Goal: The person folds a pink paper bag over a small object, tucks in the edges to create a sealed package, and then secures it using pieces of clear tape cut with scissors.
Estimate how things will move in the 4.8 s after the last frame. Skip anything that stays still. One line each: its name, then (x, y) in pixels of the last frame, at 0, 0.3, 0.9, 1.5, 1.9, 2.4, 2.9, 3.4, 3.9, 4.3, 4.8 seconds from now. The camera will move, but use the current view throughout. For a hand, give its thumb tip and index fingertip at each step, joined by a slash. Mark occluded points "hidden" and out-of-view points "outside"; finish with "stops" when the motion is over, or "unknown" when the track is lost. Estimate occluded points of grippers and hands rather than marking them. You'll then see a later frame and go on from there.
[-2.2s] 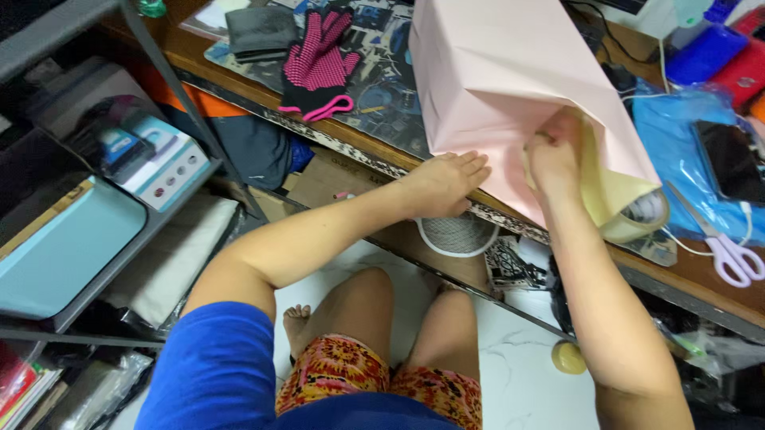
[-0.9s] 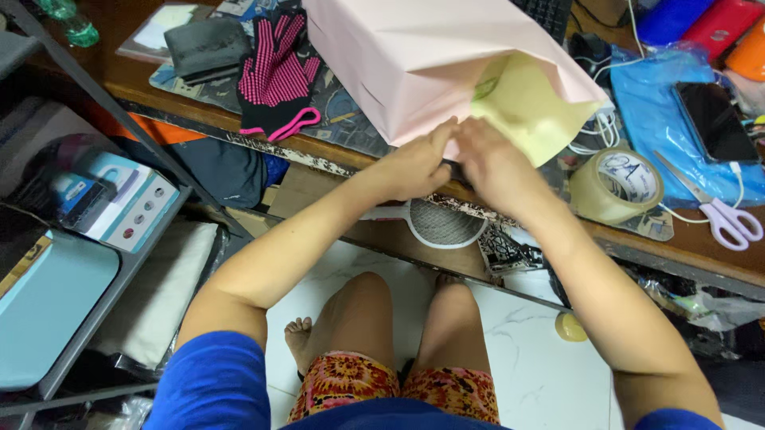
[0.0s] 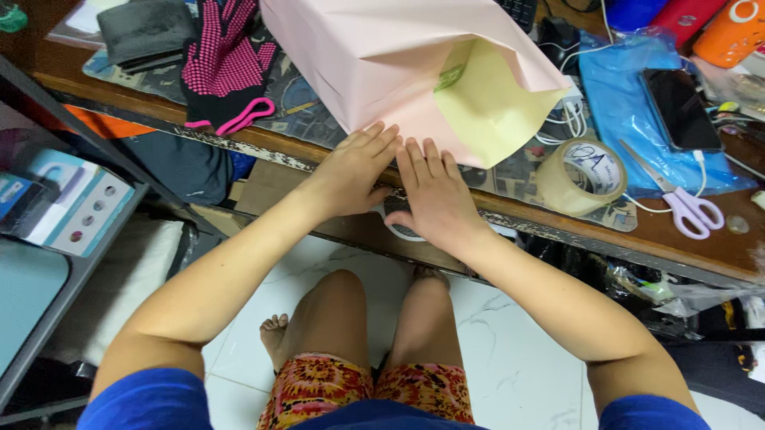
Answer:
pink paper-wrapped package: (409, 69) (410, 66) (409, 61) (401, 49) (398, 46) (388, 53) (394, 54) (389, 52) (385, 47) stops
left hand: (383, 196)/(398, 140) (407, 203)/(410, 137) (418, 198)/(418, 145) (442, 84)/(443, 46) (438, 161)/(435, 146) (442, 176)/(453, 137) (431, 162)/(441, 141) (415, 153)/(420, 103) (407, 139)/(401, 80) (398, 138)/(426, 104) (400, 138)/(408, 91)
right hand: (388, 223)/(407, 149) (436, 231)/(467, 159) (446, 236)/(476, 165) (505, 105)/(508, 98) (456, 91)/(456, 80) (437, 103)/(429, 82) (446, 104)/(450, 82) (446, 95)/(443, 80) (424, 83)/(418, 62) (428, 94)/(415, 82) (498, 69)/(533, 24)

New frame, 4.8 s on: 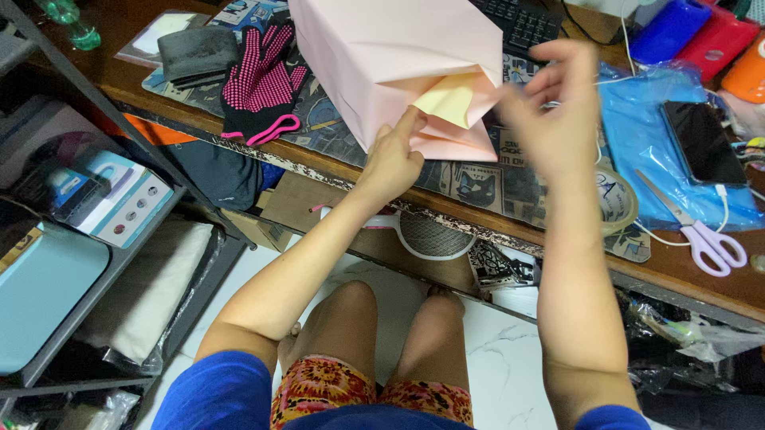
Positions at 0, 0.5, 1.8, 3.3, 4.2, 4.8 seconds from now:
left hand: (411, 154)/(421, 111) (422, 147)/(417, 98) (432, 110)/(428, 85) (419, 143)/(429, 82) (440, 163)/(445, 149) (425, 138)/(434, 114)
right hand: (504, 95)/(538, 55) (499, 90)/(492, 84) (487, 116)/(488, 86) (478, 77)/(474, 52) (481, 49)/(476, 35) (516, 60)/(539, 69)

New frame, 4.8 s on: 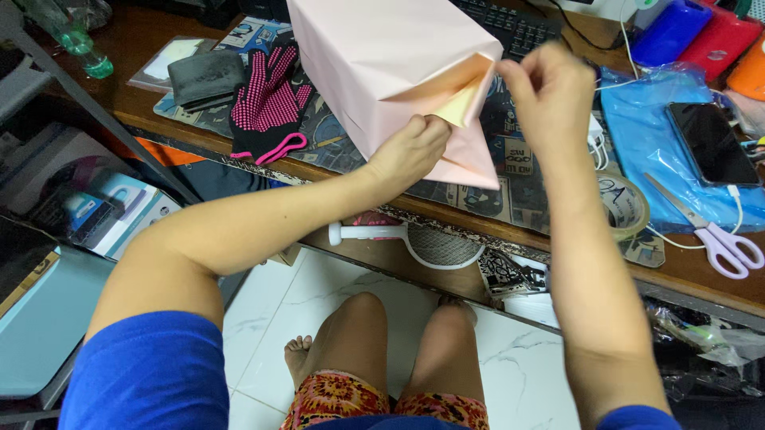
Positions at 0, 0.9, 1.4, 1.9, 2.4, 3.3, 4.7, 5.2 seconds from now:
left hand: (420, 149)/(427, 125) (458, 151)/(459, 106) (418, 103)/(422, 93) (405, 151)/(413, 140) (392, 161)/(406, 134) (384, 164)/(394, 140) stops
right hand: (503, 70)/(526, 77) (448, 109)/(449, 96) (425, 115)/(434, 105) (414, 115)/(421, 110) (433, 132)/(426, 134) (465, 181)/(434, 158) (411, 201)/(410, 170) (418, 210)/(416, 169)

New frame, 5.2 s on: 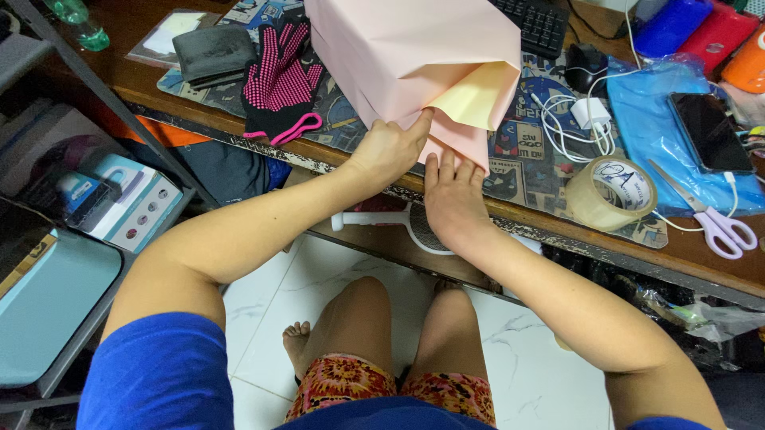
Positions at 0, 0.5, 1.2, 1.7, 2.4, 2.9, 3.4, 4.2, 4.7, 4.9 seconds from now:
pink paper-wrapped package: (415, 72) (415, 70) (413, 70) (422, 73) (422, 68) (421, 65) (420, 61) (435, 57) (439, 73) (439, 73)
left hand: (403, 150)/(418, 120) (403, 150)/(409, 128) (392, 151)/(403, 130) (397, 151)/(412, 125) (399, 149)/(417, 122) (407, 152)/(428, 120) (420, 141)/(426, 86) (412, 150)/(429, 120) (535, 221)/(567, 201) (660, 230)/(677, 176)
right hand: (439, 192)/(438, 152) (447, 201)/(445, 159) (471, 205)/(467, 176) (486, 206)/(478, 164) (481, 149)/(470, 133) (450, 127)/(445, 110) (432, 134)/(432, 98) (445, 146)/(435, 124) (704, 263)/(706, 245) (678, 250)/(695, 225)

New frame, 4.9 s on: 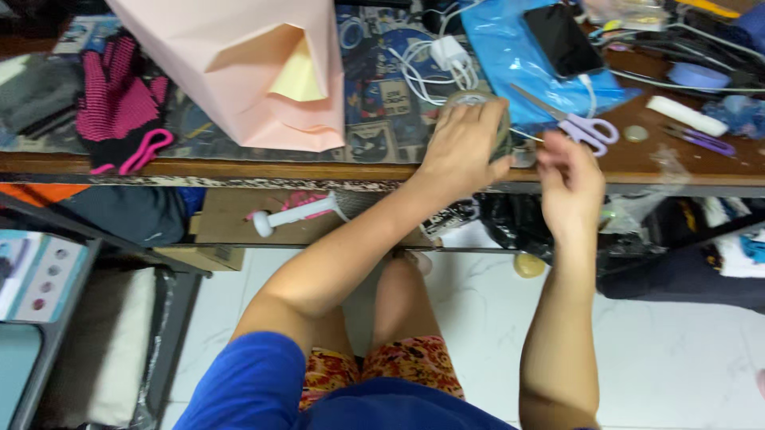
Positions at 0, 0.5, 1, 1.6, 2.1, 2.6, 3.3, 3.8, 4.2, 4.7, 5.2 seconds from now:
roll of clear tape: (475, 122) (476, 127) (468, 127) (465, 128) (453, 140) (449, 131) (444, 133) (443, 139) (440, 141) (438, 140) (435, 125)
lilac-handled scissors: (571, 123) (571, 123) (571, 123) (571, 123) (572, 125) (572, 127) (560, 145) (538, 144) (533, 146) (532, 147) (567, 112)
left hand: (510, 154)/(504, 99) (497, 155)/(497, 111) (478, 153)/(464, 106) (465, 142)/(468, 83) (483, 140)/(499, 111) (477, 117)/(494, 96) (462, 110)/(469, 76) (462, 125)/(476, 91) (458, 127)/(474, 92) (457, 129)/(474, 93) (465, 116)/(488, 73)
right hand: (546, 166)/(550, 140) (515, 132)/(509, 110) (499, 114)/(501, 108) (492, 112)/(497, 105) (516, 111)/(516, 104) (599, 147)/(609, 138) (585, 176)/(579, 164) (562, 170)/(553, 169) (559, 167)/(551, 171) (559, 167)/(551, 172) (576, 148)/(587, 135)

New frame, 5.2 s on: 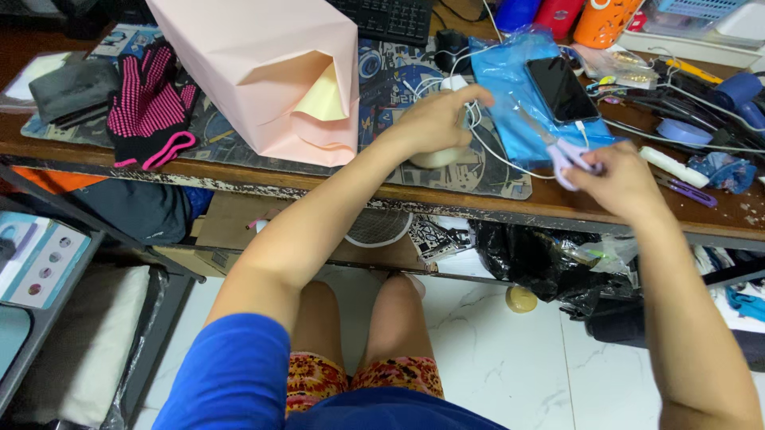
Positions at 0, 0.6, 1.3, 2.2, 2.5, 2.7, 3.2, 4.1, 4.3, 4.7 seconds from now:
pink paper-wrapped package: (265, 72) (265, 72) (277, 86) (271, 67) (267, 64) (263, 63) (270, 70) (257, 59) (255, 57) (251, 52)
roll of clear tape: (438, 146) (439, 123) stops
left hand: (467, 141)/(491, 104) (439, 181)/(468, 142) (339, 159)/(360, 127) (283, 132)/(287, 73) (274, 131)/(286, 67) (266, 139)/(273, 73) (258, 134)/(250, 127) (263, 129)/(265, 117) (276, 134)/(280, 111) (275, 125)/(273, 100)
right hand: (566, 181)/(577, 171) (519, 168)/(523, 145) (433, 178)/(439, 170) (339, 126)/(338, 122) (324, 121)/(315, 107) (305, 101)/(298, 96) (310, 90)/(300, 88) (297, 104)/(299, 96) (294, 104)/(300, 98) (290, 103)/(294, 96)

